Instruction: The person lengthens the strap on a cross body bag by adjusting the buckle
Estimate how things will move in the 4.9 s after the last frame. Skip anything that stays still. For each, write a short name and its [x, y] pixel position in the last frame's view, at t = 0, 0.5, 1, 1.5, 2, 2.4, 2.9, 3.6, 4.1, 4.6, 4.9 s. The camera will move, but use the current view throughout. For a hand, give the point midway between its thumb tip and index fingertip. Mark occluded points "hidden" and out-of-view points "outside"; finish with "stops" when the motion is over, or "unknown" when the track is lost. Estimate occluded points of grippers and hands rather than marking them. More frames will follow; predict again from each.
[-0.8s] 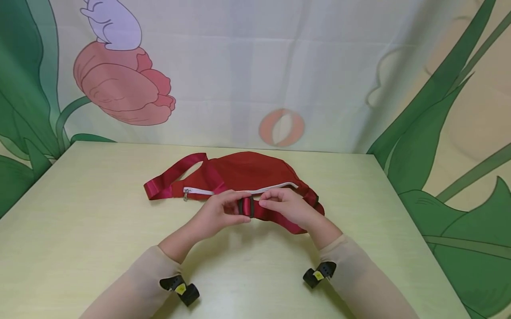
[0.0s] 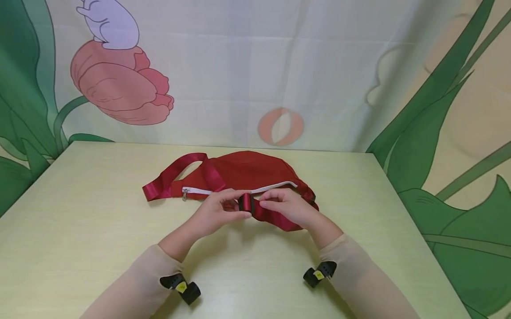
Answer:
red cross body bag with adjustable strap: [244, 177] [243, 178] [243, 178] [242, 178] [242, 178] [240, 178] [237, 179] [235, 180] stops
left hand: [251, 202] [250, 200] [255, 204] [252, 199] [251, 198] [254, 201] [251, 199] [252, 198] [252, 197] [236, 182] [237, 183]
right hand: [259, 200] [259, 199] [258, 200] [260, 200] [263, 198] [259, 197] [264, 199] [265, 198] [264, 202] [279, 201] [283, 195]

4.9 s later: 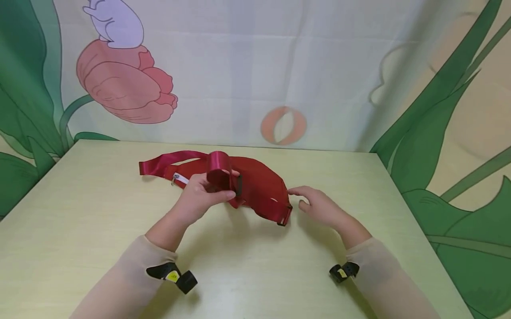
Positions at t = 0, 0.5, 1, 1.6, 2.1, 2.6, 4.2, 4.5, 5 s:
left hand: [239, 182] [250, 198] [256, 202] [257, 201] [259, 201] [259, 202] [250, 204] [258, 207] [258, 207]
right hand: [286, 194] [262, 202] [260, 201] [262, 202] [264, 203] [265, 201] [269, 198] [267, 198] [263, 197]

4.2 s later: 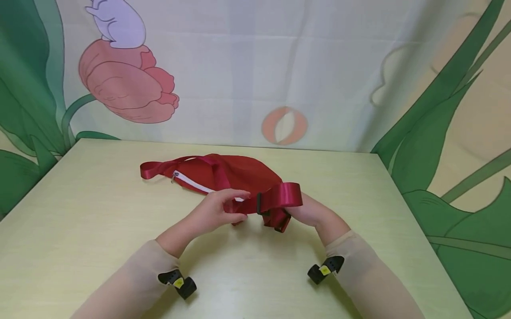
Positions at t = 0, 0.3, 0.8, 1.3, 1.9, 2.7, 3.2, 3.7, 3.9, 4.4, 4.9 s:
left hand: [250, 203] [258, 206] [258, 206] [249, 204] [249, 205] [249, 209] [260, 212] [253, 208] [260, 208] [257, 209] [251, 207]

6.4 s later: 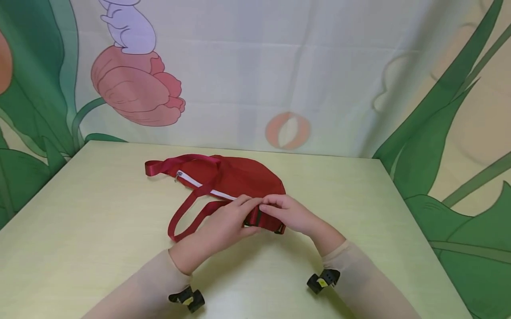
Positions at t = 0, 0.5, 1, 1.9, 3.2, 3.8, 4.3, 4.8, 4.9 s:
left hand: [261, 212] [253, 207] [256, 206] [259, 201] [266, 210] [265, 210] [264, 209] [263, 205] [263, 204]
right hand: [258, 207] [272, 208] [269, 206] [267, 206] [265, 204] [267, 206] stops

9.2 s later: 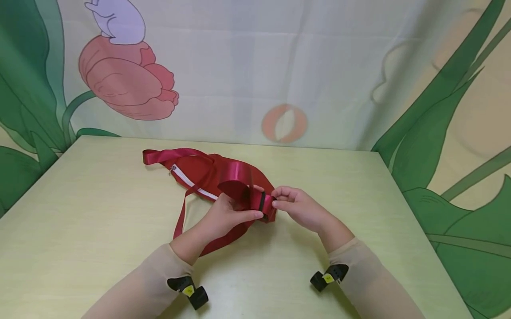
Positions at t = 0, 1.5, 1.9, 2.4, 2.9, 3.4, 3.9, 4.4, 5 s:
right hand: [269, 198] [270, 191] [271, 186] [271, 187] [270, 189] stops

